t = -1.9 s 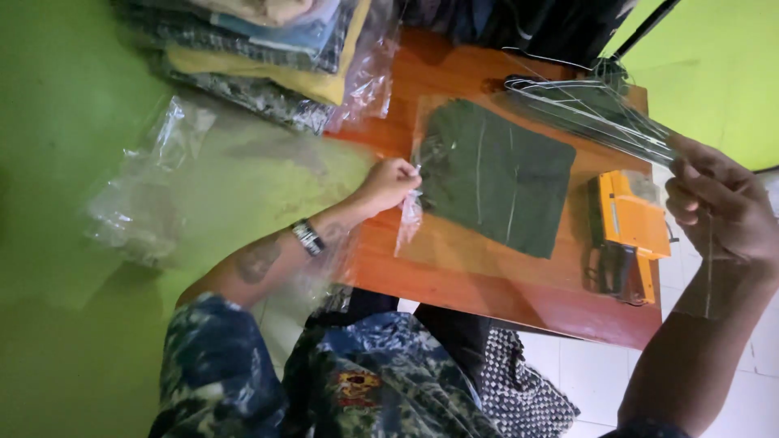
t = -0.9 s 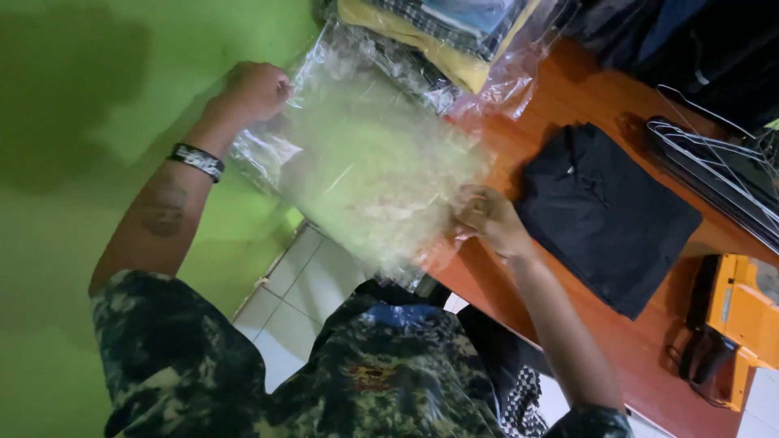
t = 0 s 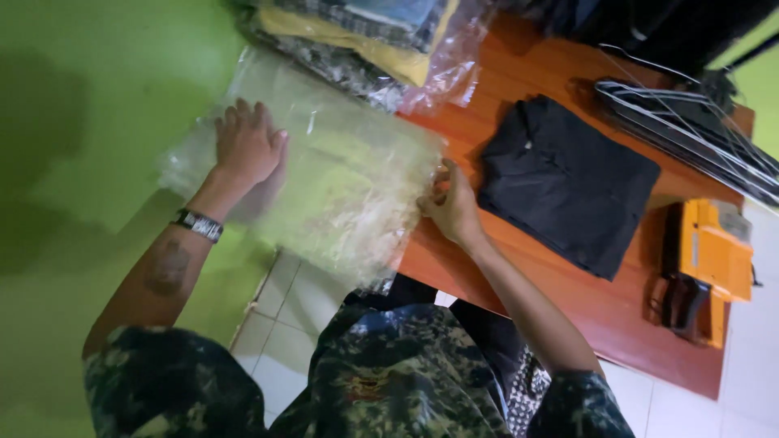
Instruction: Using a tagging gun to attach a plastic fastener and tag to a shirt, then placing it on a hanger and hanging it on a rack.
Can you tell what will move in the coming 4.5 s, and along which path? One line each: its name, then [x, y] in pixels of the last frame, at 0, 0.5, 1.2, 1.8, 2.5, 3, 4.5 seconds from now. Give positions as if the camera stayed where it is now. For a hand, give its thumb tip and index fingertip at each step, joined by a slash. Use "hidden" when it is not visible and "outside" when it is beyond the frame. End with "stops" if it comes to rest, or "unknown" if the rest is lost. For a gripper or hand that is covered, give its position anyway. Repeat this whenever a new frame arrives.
clear plastic bag: [319, 170] [303, 150] stops
black button-up shirt: [567, 185] [558, 173] [560, 195] [572, 192] [578, 190] [565, 204] [573, 188]
left hand: [283, 135]/[256, 101] [457, 177]/[446, 167] [523, 129]/[539, 118] [569, 163]/[576, 149] [571, 158]/[569, 148] [567, 164]/[569, 155] [570, 159]/[570, 153]
right hand: [422, 200]/[440, 160] [567, 134]/[580, 116] [562, 214]/[580, 232] [579, 174]/[591, 158] [586, 164]/[590, 154] [585, 167]/[588, 158] [579, 164]/[592, 156]

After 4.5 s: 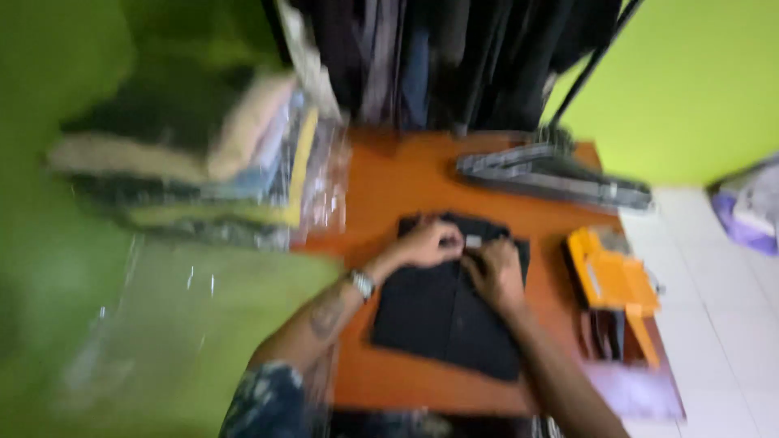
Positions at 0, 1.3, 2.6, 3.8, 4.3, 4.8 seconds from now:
left hand: [461, 252]/[460, 245] [460, 243]/[460, 243] [454, 288]/[454, 277] [457, 280]/[455, 280] stops
right hand: [464, 261]/[470, 252] [465, 260]/[465, 251] [465, 291]/[470, 283] [461, 287]/[469, 281] [465, 285]/[466, 284] [471, 286]/[468, 286]

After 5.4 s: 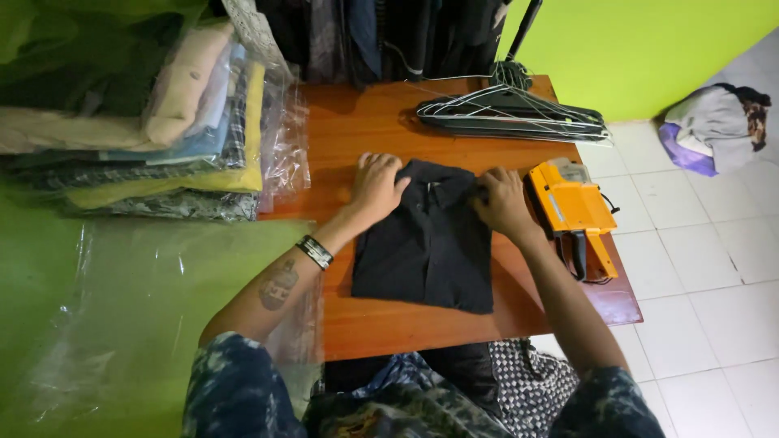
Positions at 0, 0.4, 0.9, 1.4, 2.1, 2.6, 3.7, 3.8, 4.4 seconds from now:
black button-up shirt: [426, 238] [436, 234] [480, 99] [464, 119] [533, 169] [439, 265] [484, 284] [452, 258] [445, 246]
left hand: [409, 179]/[400, 166] [397, 197]/[408, 152] [421, 49]/[413, 47] [411, 61]/[407, 69] [389, 60]/[432, 57] [411, 183]/[408, 158] [460, 211]/[456, 216] [434, 182]/[419, 174] [406, 154]/[398, 141]
right hand: [477, 197]/[480, 179] [511, 183]/[516, 165] [596, 81]/[602, 28] [583, 103]/[578, 94] [651, 84]/[603, 97] [485, 185]/[504, 156] [595, 191]/[557, 181] [523, 173]/[521, 164] [406, 334]/[406, 309]

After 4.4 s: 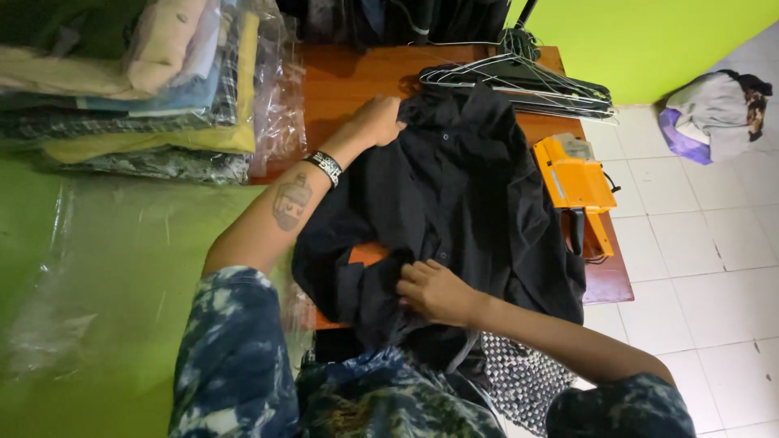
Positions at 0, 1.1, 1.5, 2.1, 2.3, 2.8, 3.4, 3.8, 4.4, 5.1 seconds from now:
black button-up shirt: [444, 225] [435, 241] [422, 257] [419, 260] [420, 260] [412, 266] [423, 267] stops
orange labeling gun: [575, 186] [575, 186] [575, 186] [575, 186] [575, 186] [575, 186] [584, 188] [585, 178] [512, 81] [503, 31]
left hand: [406, 126]/[398, 112] [431, 174]/[412, 128] [424, 156]/[408, 114] [417, 181]/[400, 142] [419, 179]/[404, 139] [418, 180]/[403, 140] [449, 206]/[455, 193] [462, 167]/[464, 163] [441, 38]/[481, 44] outside
right hand: [401, 313]/[401, 288] [383, 348]/[388, 271] [443, 178]/[444, 151] [440, 203]/[455, 189] [443, 171]/[467, 135] [492, 173]/[502, 172] [530, 198]/[601, 162] [547, 187]/[613, 148] [485, 154]/[589, 68] [506, 99]/[551, 46]

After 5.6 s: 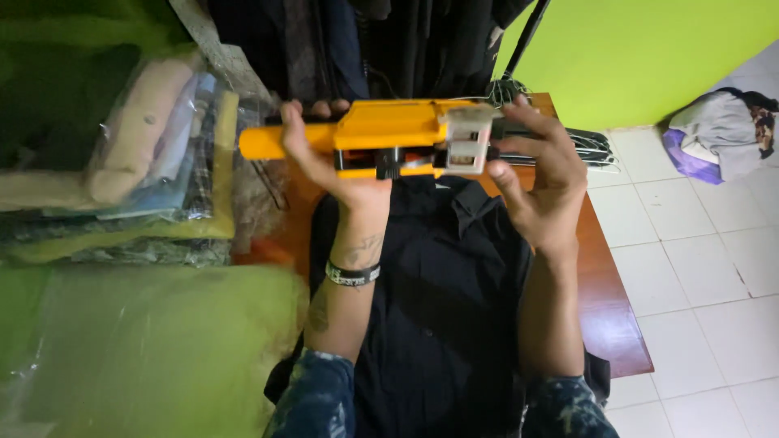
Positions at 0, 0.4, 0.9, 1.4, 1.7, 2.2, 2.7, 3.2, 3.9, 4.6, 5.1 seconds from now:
left hand: [287, 121]/[302, 95] [283, 115]/[300, 92] [271, 107]/[292, 98] [280, 104]/[304, 97] stops
right hand: [488, 158]/[500, 141] [497, 148]/[501, 138] [478, 148]/[490, 129] [482, 143]/[499, 130] [484, 141]/[499, 131] [501, 143]/[501, 144] stops

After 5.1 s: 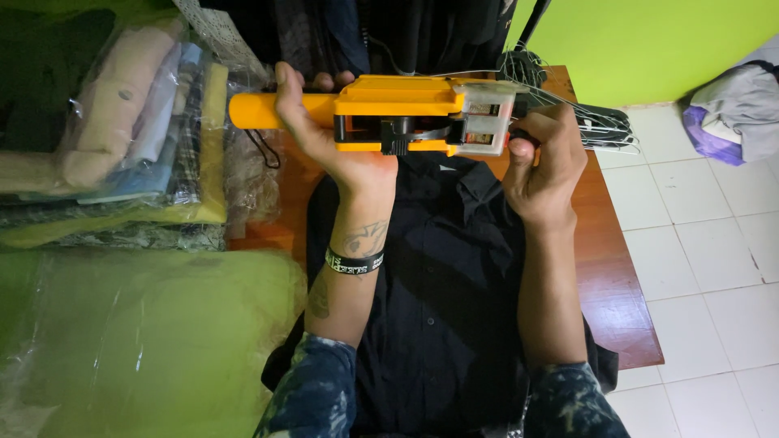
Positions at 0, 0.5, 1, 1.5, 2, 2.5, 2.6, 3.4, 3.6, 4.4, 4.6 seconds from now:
left hand: [280, 82]/[305, 74] [282, 81]/[305, 74] [281, 82]/[307, 75] [288, 80]/[313, 76] [288, 79]/[324, 80] [285, 80]/[313, 77] [287, 79]/[316, 81] [277, 80]/[301, 75] stops
right hand: [512, 134]/[522, 123] [512, 132]/[527, 120] [507, 132]/[524, 118] [516, 131]/[526, 122] [525, 123]/[520, 134] [514, 128]/[522, 125] [515, 129]/[523, 126] [499, 134]/[520, 119] [497, 144]/[516, 120] [503, 132]/[517, 118] [502, 132]/[516, 119]

